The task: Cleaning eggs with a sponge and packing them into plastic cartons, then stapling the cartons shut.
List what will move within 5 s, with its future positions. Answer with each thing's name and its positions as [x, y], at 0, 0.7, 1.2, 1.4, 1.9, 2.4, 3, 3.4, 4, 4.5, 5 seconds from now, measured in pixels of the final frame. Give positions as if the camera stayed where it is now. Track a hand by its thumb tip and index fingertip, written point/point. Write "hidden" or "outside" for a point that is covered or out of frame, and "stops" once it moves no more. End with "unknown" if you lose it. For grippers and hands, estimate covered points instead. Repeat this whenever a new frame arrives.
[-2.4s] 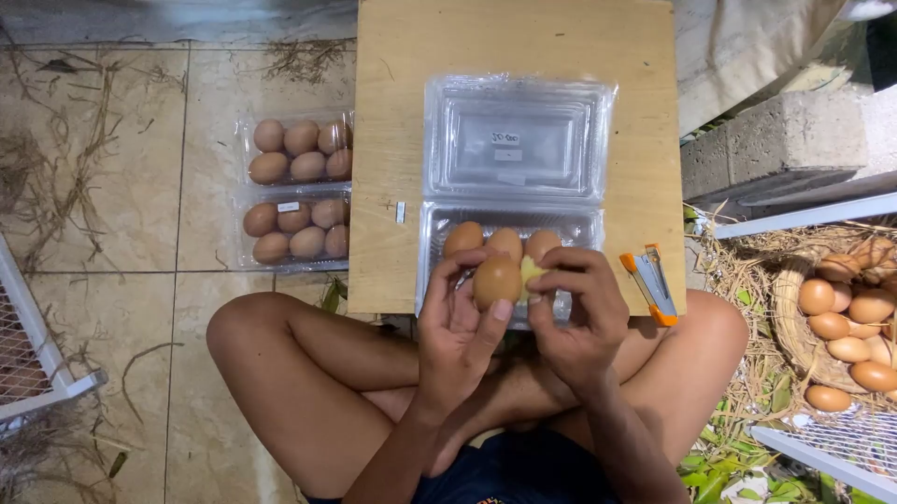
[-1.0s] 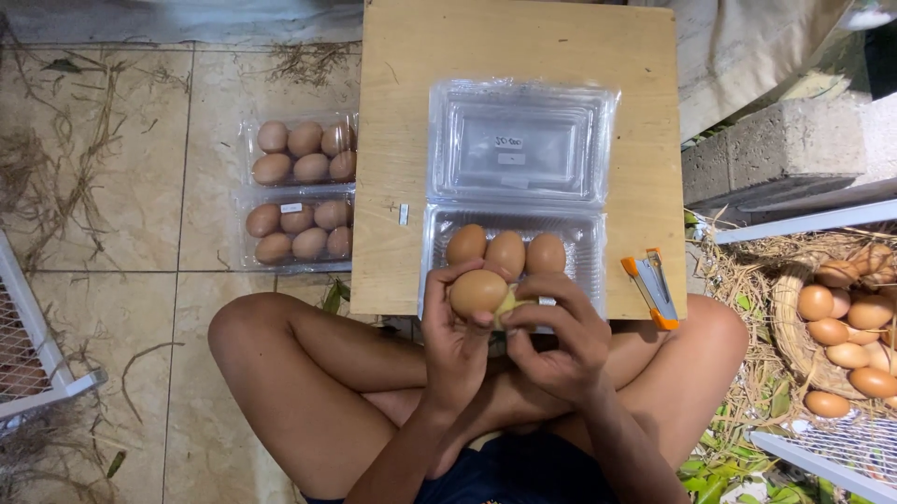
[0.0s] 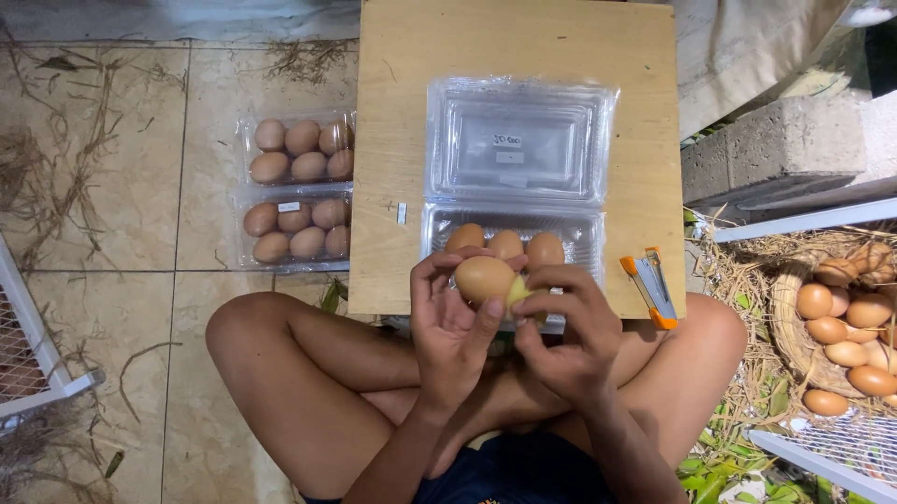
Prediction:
yellow sponge: [520, 294] [508, 304] [503, 308] [510, 296] [526, 285] [527, 283] [535, 276] [522, 309] [518, 310] [518, 312] [528, 290]
brown egg: [485, 280] [485, 284] [480, 282] [479, 286] [488, 294] [497, 281] [512, 292] [505, 288] [497, 281] [491, 285] [489, 288]
left hand: [509, 300]/[465, 253] [481, 295]/[482, 249] [485, 300]/[480, 245] [493, 305]/[475, 251] [505, 305]/[474, 272] [506, 302]/[491, 255] [515, 314]/[523, 266] [512, 312]/[501, 257] [506, 309]/[485, 256] [501, 307]/[474, 259] [497, 310]/[461, 274]
right hand: [522, 304]/[519, 309] [508, 312]/[508, 321] [507, 316]/[503, 329] [517, 301]/[518, 301] [531, 295]/[530, 291] [532, 294]/[535, 288] [556, 280]/[545, 272] [523, 322]/[527, 316] [509, 316]/[521, 314] [510, 317]/[525, 323] [523, 299]/[538, 301]

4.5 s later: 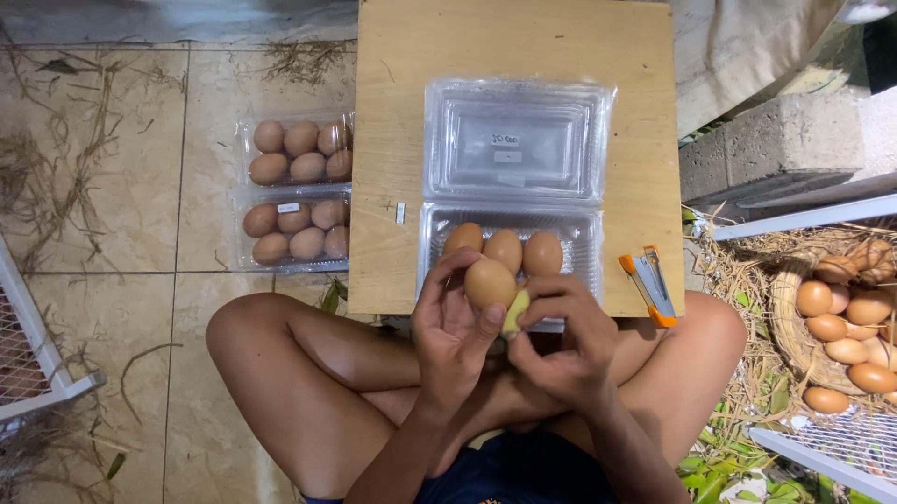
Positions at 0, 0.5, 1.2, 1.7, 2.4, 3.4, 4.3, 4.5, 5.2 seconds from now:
yellow sponge: [516, 311] [526, 289] [527, 299] [517, 302] [514, 298] [515, 308] [495, 301] [495, 307] [646, 378]
brown egg: [489, 284] [487, 288] [510, 285] [509, 284] [477, 290] [486, 292] [469, 292] stops
left hand: [499, 306]/[472, 259] [495, 309]/[459, 273] [511, 306]/[505, 254] [514, 304]/[503, 254] [504, 320]/[459, 267] [500, 314]/[487, 271] [468, 310]/[471, 276] [463, 309]/[475, 295] [477, 281]/[476, 269]
right hand: [508, 316]/[523, 322] [521, 298]/[536, 299] [540, 305]/[533, 298] [522, 315]/[503, 317] [520, 309]/[521, 298] [513, 320]/[518, 310] [491, 313]/[475, 275] [490, 315]/[477, 293] [619, 379]/[640, 368]

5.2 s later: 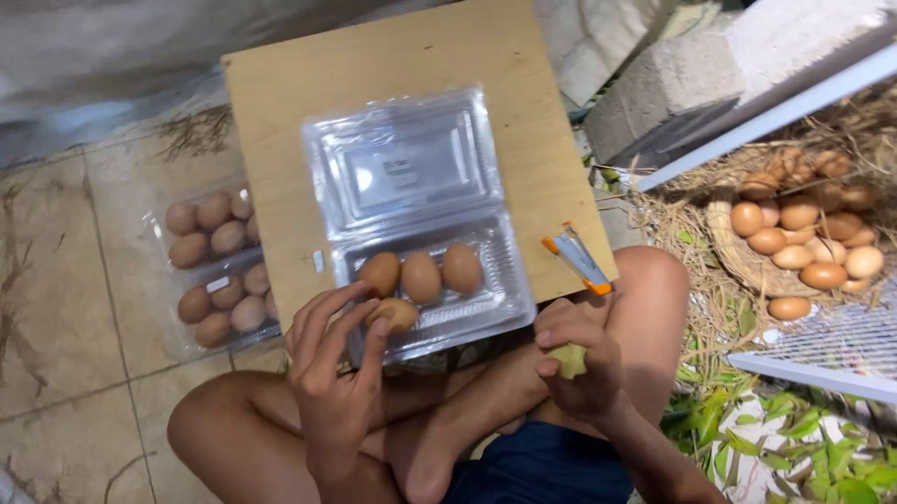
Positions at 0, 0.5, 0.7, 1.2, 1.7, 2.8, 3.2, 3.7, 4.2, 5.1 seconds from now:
yellow sponge: [568, 360] [744, 326] [752, 301] [762, 240] [727, 237] [752, 310] [626, 319] [409, 294] [424, 295] [428, 273]
brown egg: [747, 218] [747, 218] [747, 218] [748, 212] [721, 219] [692, 273] [509, 305] [398, 292] [412, 293] [423, 286]
left hand: [379, 317]/[377, 305] [650, 332]/[649, 319] [762, 295]/[765, 277] [735, 219]/[744, 195] [707, 225]/[721, 207] [703, 276]/[701, 235] [490, 311]/[513, 260] [380, 325]/[378, 257] [408, 325]/[385, 264] [402, 317]/[395, 257]
right hand: [543, 368]/[560, 351] [735, 302]/[710, 285] [740, 277]/[734, 268] [762, 226]/[782, 212] [725, 253]/[758, 209] [741, 301]/[721, 249] [653, 330]/[645, 294] [427, 298]/[422, 270] [436, 302]/[436, 293] [444, 275]/[434, 267]

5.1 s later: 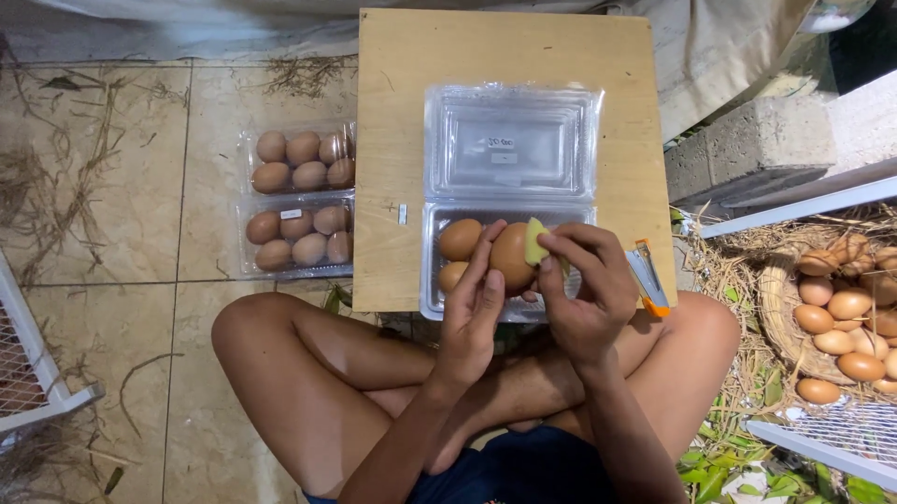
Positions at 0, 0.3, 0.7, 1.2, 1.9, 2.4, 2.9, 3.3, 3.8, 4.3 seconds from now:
yellow sponge: [535, 242] [540, 245] [537, 265] [536, 257] [541, 217] [526, 265] [537, 235] [539, 256] [557, 246] [550, 268]
brown egg: [513, 258] [515, 264] [512, 262] [513, 258] [514, 234] [507, 236] [510, 248] [515, 246] [520, 257] [508, 255]
left hand: [497, 277]/[497, 224] [528, 295]/[502, 230] [524, 303]/[495, 232] [507, 280]/[500, 231] [489, 236]/[506, 197] [478, 240]/[492, 194] [493, 250]/[506, 204] [515, 261]/[503, 213] [538, 287]/[511, 224] [494, 264]/[511, 221]
right hand: [550, 248]/[543, 238] [559, 251]/[549, 237] [550, 272]/[546, 267] [552, 264]/[546, 256] [558, 221]/[550, 211] [525, 272]/[517, 275] [549, 241]/[547, 226] [544, 262]/[540, 261] [571, 251]/[561, 243] [542, 278]/[531, 279]

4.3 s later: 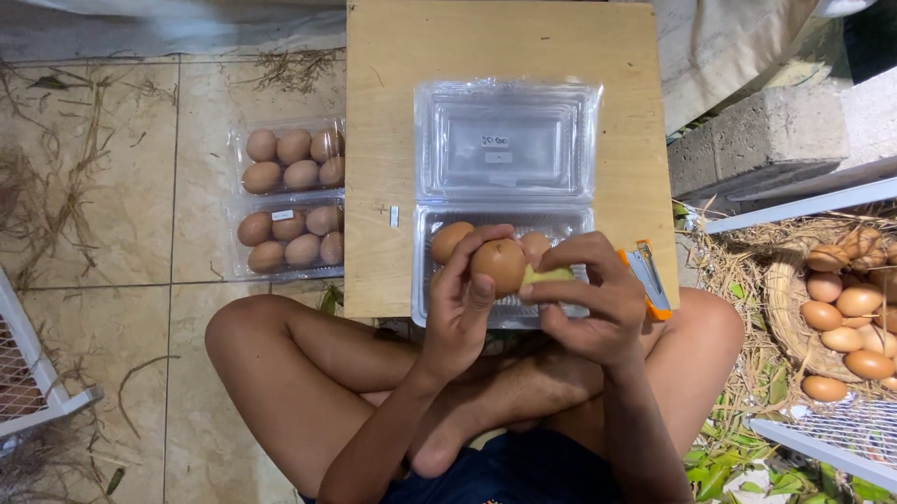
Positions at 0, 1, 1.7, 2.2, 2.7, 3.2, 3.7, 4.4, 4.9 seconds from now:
yellow sponge: [544, 279] [546, 264] [546, 278] [550, 266] [550, 269] [545, 287] [539, 286] [517, 297] [529, 267]
left hand: [483, 278]/[503, 229] [506, 304]/[517, 233] [520, 288]/[510, 230] [516, 287]/[510, 232] [521, 294]/[513, 226] [533, 311]/[511, 236] [516, 311]/[508, 240] [484, 274]/[482, 216] [516, 297]/[492, 227]
right hand: [535, 289]/[524, 291] [557, 271]/[543, 266] [543, 294]/[534, 295] [563, 274]/[550, 271] [556, 276]/[544, 273] [549, 295]/[538, 307] [551, 286]/[542, 269] [522, 301]/[516, 304] [539, 279]/[537, 270]

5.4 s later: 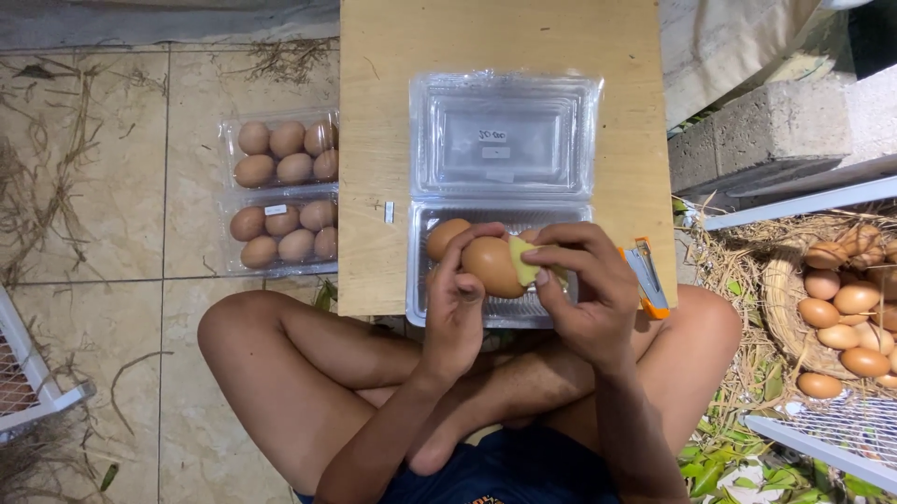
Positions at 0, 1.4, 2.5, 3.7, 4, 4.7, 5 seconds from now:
yellow sponge: [524, 260] [526, 265] [529, 278] [519, 271] [525, 266] [531, 264] [534, 260]
left hand: [459, 278]/[494, 224] [489, 272]/[487, 220] [521, 291]/[514, 237] [474, 275]/[485, 219] [482, 273]/[482, 222] [498, 278]/[478, 227] [490, 272]/[496, 230]
right hand: [542, 262]/[527, 258] [535, 269]/[526, 266] [532, 290]/[524, 295] [522, 279]/[511, 284] [532, 271]/[521, 280] [538, 267]/[533, 276] [542, 265]/[539, 265]

